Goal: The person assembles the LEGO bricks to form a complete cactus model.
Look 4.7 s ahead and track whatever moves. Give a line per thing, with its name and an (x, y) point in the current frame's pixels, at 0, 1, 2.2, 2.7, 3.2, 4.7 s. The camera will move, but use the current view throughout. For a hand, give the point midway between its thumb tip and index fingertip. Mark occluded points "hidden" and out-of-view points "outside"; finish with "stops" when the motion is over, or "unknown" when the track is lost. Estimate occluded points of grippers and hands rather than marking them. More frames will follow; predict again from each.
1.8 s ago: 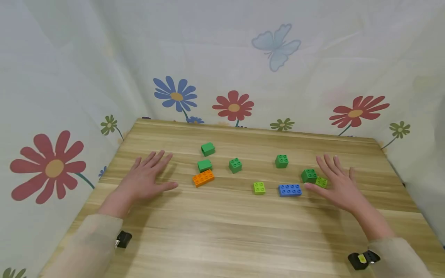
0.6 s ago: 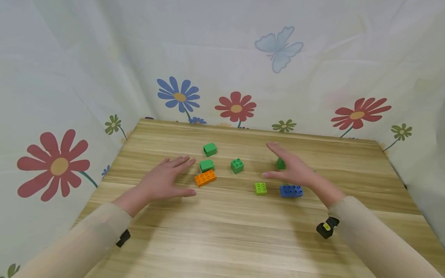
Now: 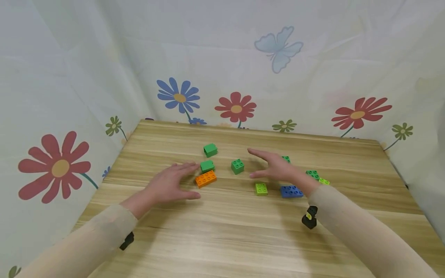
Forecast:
long orange brick: (206, 179) (206, 179) (206, 179) (206, 179) (208, 178) (240, 163)
left hand: (196, 179) (200, 180) (199, 180) (199, 179) (201, 179) (231, 162)
right hand: (244, 162) (234, 162) (234, 167) stops

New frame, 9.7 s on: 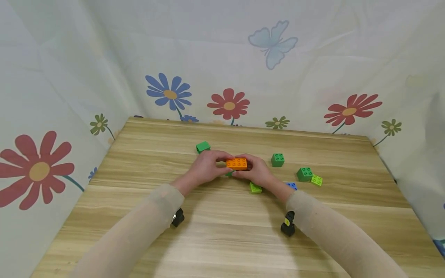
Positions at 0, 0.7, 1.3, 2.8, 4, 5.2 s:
left hand: (229, 164) (221, 163) (206, 160) (223, 161) (227, 165) (230, 168)
right hand: (229, 165) (229, 165) (229, 163) (249, 169) (255, 182) (252, 185)

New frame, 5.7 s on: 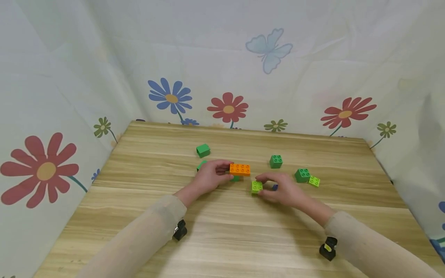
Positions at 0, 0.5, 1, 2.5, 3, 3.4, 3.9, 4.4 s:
lime square brick: (257, 187) (251, 174) (242, 166) (235, 166) stops
right hand: (252, 185) (247, 173) (237, 166) (231, 167) (232, 167) (247, 167) (269, 172) (277, 183)

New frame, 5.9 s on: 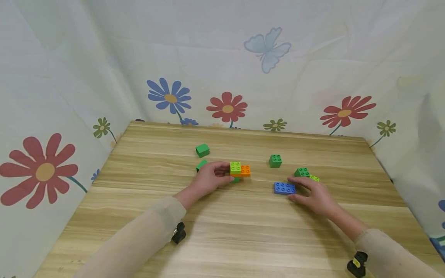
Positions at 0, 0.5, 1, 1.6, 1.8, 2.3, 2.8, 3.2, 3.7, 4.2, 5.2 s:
long blue brick: (284, 188) (279, 185) (264, 169) (241, 163) (237, 163) (232, 163) (227, 163) stops
right hand: (283, 186) (277, 184) (264, 169) (244, 164) (240, 163) (234, 163) (230, 163) stops

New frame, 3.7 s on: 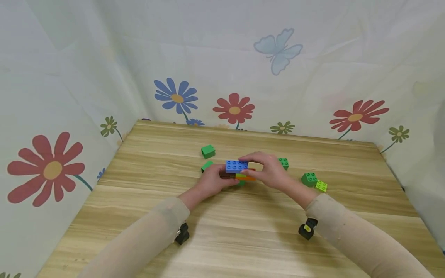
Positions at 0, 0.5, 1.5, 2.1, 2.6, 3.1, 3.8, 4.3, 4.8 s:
left hand: (234, 174) (234, 174) (234, 174) (224, 173) (207, 167) (207, 164) (208, 165) (205, 170) (208, 170)

